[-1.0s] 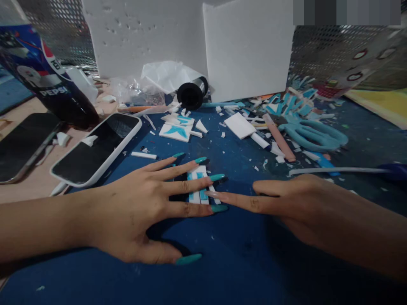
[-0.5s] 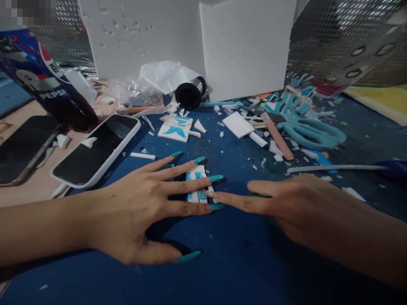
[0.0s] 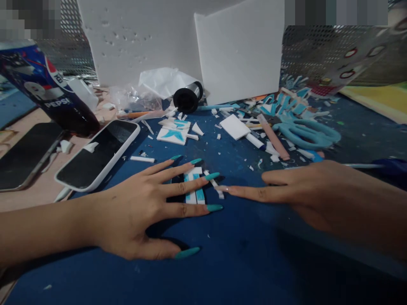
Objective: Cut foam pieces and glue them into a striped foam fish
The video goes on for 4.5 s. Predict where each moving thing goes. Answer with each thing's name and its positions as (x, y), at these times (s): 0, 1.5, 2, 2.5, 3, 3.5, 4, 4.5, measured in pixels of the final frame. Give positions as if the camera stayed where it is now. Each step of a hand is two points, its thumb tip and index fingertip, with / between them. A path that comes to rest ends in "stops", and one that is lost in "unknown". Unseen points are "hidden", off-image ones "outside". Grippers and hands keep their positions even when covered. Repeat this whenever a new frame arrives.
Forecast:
white foam cutout with blue stripes: (194, 186) (184, 186) (181, 204) (178, 215) (179, 186) (204, 126) (211, 125) (211, 125)
short blue and white foam strip: hidden (189, 179) (190, 186) (193, 209) (208, 159) (233, 139) (206, 160) (209, 167)
white foam fish head: hidden hidden hidden hidden hidden (163, 179) (167, 174) (193, 214)
left hand: (176, 248)/(211, 210) (171, 156)/(154, 184) (171, 161)/(159, 191) (184, 167)/(169, 203) (165, 148)/(153, 184) (186, 138)/(203, 110) (178, 179)/(162, 170) (200, 179)/(177, 217)
right hand: (295, 187)/(226, 188) (185, 181)/(206, 200) (187, 182)/(205, 203) (201, 201)/(197, 216) (214, 152)/(216, 180) (250, 133)/(242, 163) (207, 162)/(229, 179) (208, 222)/(200, 223)

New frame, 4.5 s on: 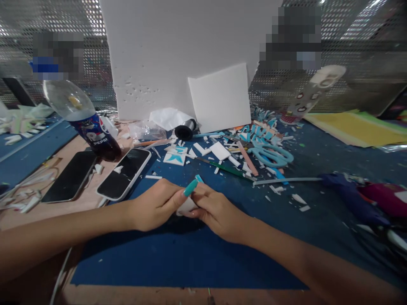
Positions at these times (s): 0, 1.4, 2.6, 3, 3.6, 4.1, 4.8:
white foam fish head: (186, 206) (191, 192) (186, 204) (185, 204) (173, 191) (167, 179) (166, 171)
dark blue hot glue gun: (347, 193) (347, 193) (345, 190) (319, 179) (276, 175) (230, 170) (223, 173)
left hand: (190, 189)/(179, 212) (192, 197)/(202, 176) (187, 207)/(193, 179) (187, 208)/(193, 179) (181, 197)/(185, 165) (177, 185)/(176, 177) (162, 162)/(179, 171)
right hand: (194, 210)/(192, 217) (196, 199)/(205, 206) (338, 200)/(364, 193) (317, 191)/(327, 183) unknown

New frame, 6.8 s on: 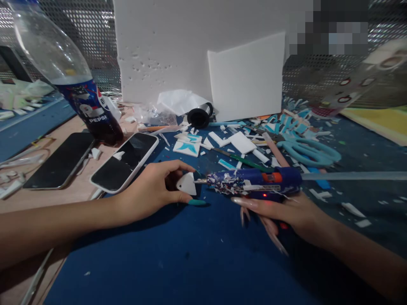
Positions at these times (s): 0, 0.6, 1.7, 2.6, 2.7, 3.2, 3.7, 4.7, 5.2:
dark blue hot glue gun: (256, 183) (267, 179) (235, 199) stops
black spool of clear fishing line: (200, 116) (200, 116) (200, 116) (200, 116) (200, 116) (212, 109) (231, 57) (223, 42) (223, 54)
left hand: (195, 198)/(195, 175) (193, 196)/(199, 174) (186, 191)/(192, 167) (188, 164)/(192, 153) (201, 137)/(194, 128) (217, 106)/(211, 102) (220, 27)/(225, 52) (207, 9)/(217, 32) (215, 34)/(208, 52)
right hand: (238, 201)/(238, 208) (242, 193)/(244, 199) (247, 242)/(242, 193) (265, 178)/(265, 159) (260, 147)/(261, 144) (236, 83)/(248, 93) (264, 41)/(229, 61) outside/(207, 101) (227, 35)/(216, 93)

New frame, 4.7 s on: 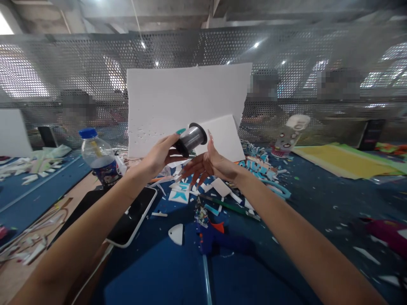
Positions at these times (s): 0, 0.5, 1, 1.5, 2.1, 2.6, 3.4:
black spool of clear fishing line: (190, 140) (191, 144) (190, 148) (186, 153) (188, 168) (187, 164) (175, 142)
left hand: (179, 134)/(186, 139) (185, 139)/(183, 146) (186, 143)/(183, 149) (183, 147)/(184, 150) (182, 161)/(181, 160) (181, 156)/(181, 156) (166, 135)/(179, 138)
right hand: (211, 136)/(184, 174) (187, 153)/(189, 170) (209, 131)/(209, 160) (209, 134)/(218, 154) (258, 106)/(263, 134) unknown

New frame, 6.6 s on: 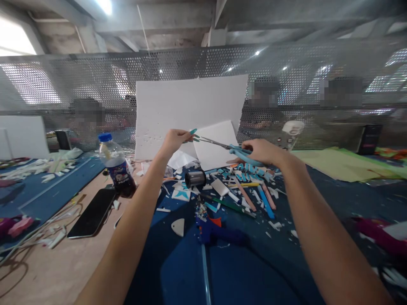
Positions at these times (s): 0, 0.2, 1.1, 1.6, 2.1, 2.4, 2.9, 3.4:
black spool of clear fishing line: (196, 179) (196, 179) (196, 179) (196, 179) (196, 179) (196, 179) (190, 173) (189, 163)
light blue scissors: (234, 150) (231, 159) (216, 163) (226, 158) (256, 170) (251, 176) stops
left hand: (193, 132)/(193, 132) (192, 132)/(192, 132) (192, 130)/(192, 131) (180, 118)/(190, 121) (206, 164)/(206, 165) (204, 157)/(204, 157) (196, 144)/(197, 150) (192, 134)/(192, 140)
right hand: (234, 162)/(246, 158) (229, 169)/(240, 163) (218, 166)/(221, 163) (228, 162)/(236, 163) (247, 161)/(246, 159) (241, 161)/(241, 160) (188, 176)/(185, 169) (192, 157)/(193, 149)

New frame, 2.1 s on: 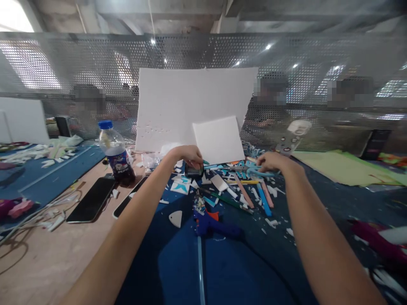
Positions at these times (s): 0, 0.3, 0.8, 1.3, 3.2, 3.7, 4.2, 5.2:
dark blue hot glue gun: (209, 225) (209, 225) (209, 225) (209, 225) (209, 225) (209, 225) (209, 225) (238, 193)
black spool of clear fishing line: (194, 169) (194, 169) (192, 166) (191, 156) stops
left hand: (208, 159)/(208, 160) (206, 152)/(206, 152) (200, 137)/(200, 144) (196, 127)/(195, 133) unknown
right hand: (250, 158)/(249, 156) (243, 158)/(243, 157) (188, 169)/(187, 162) (194, 151)/(195, 143) (196, 173)/(196, 168) (214, 152)/(219, 145) (223, 235)/(220, 211) (222, 195)/(217, 206)

